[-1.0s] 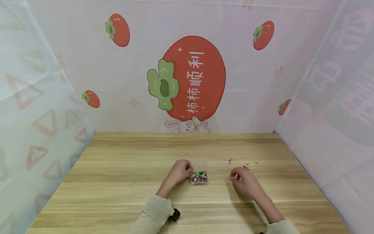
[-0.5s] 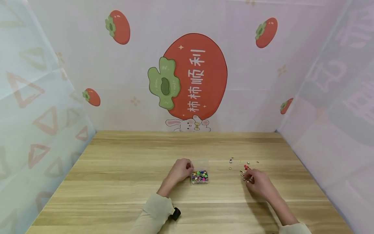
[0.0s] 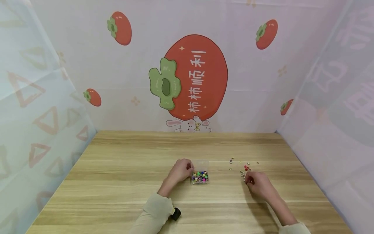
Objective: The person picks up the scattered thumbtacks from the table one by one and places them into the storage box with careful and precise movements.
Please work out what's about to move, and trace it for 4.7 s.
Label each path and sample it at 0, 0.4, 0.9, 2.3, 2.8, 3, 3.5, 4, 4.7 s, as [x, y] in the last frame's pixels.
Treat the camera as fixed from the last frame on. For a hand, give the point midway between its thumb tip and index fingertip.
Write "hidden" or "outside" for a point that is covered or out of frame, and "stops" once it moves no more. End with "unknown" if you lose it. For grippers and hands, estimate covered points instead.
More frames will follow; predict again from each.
metal thumbtack: [246, 182] [244, 180] [238, 180] [203, 173] [197, 173] hidden hidden hidden hidden
right hand: [245, 184] [243, 183] [236, 182] [201, 176] [195, 174] [196, 173] [213, 176] [234, 179] [256, 183]

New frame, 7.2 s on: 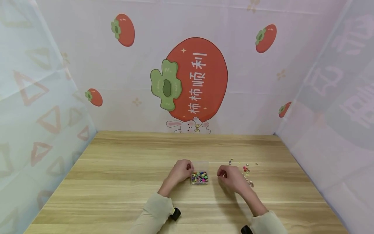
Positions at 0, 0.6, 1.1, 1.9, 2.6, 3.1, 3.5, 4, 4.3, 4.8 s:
metal thumbtack: [218, 175] [200, 177] [195, 176] hidden hidden hidden hidden hidden hidden hidden
metal thumbtack: [252, 185] [252, 185] [252, 185] [252, 185] hidden hidden [252, 184] [250, 183] [252, 182] [249, 177]
right hand: [217, 178] [197, 179] [191, 179] [209, 178] [230, 183] [246, 183] [251, 187] [252, 185] [253, 183] [249, 181]

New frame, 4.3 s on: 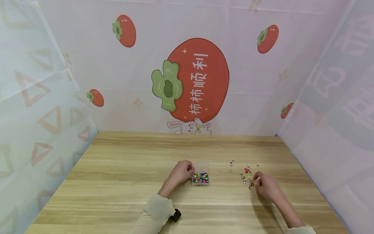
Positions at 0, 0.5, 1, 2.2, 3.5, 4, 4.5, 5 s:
metal thumbtack: [253, 184] [250, 179] [237, 180] [207, 177] [207, 175] hidden hidden hidden
right hand: [255, 184] [250, 182] [239, 182] [206, 180] [206, 179] [225, 180] [245, 181] [250, 189]

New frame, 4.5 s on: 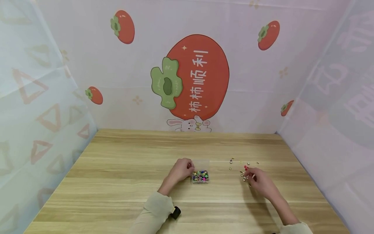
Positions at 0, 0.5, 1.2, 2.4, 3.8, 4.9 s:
metal thumbtack: [250, 185] [250, 184] [246, 180] [224, 172] hidden hidden
right hand: [245, 179] [250, 186] [246, 182] [222, 175] unknown

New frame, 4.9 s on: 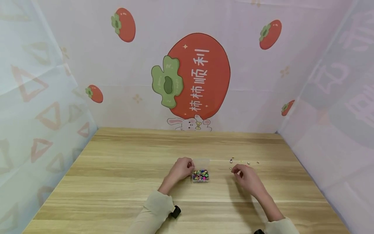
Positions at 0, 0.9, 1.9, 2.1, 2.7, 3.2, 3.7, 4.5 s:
metal thumbtack: hidden [252, 182] [248, 179] [243, 176] [229, 175] [220, 175] [205, 172] [196, 172]
right hand: [233, 175] [250, 183] [246, 180] [242, 178] [228, 175] [217, 176] [202, 173] [195, 173]

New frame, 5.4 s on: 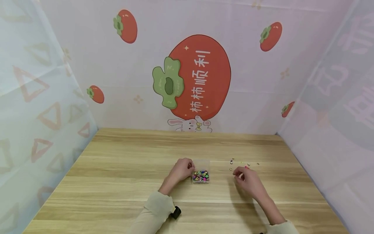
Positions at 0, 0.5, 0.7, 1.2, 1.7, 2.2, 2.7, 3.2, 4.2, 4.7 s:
metal thumbtack: [250, 184] [250, 184] [251, 183] [251, 182] [242, 177] [222, 172] [206, 170] [197, 172] hidden hidden

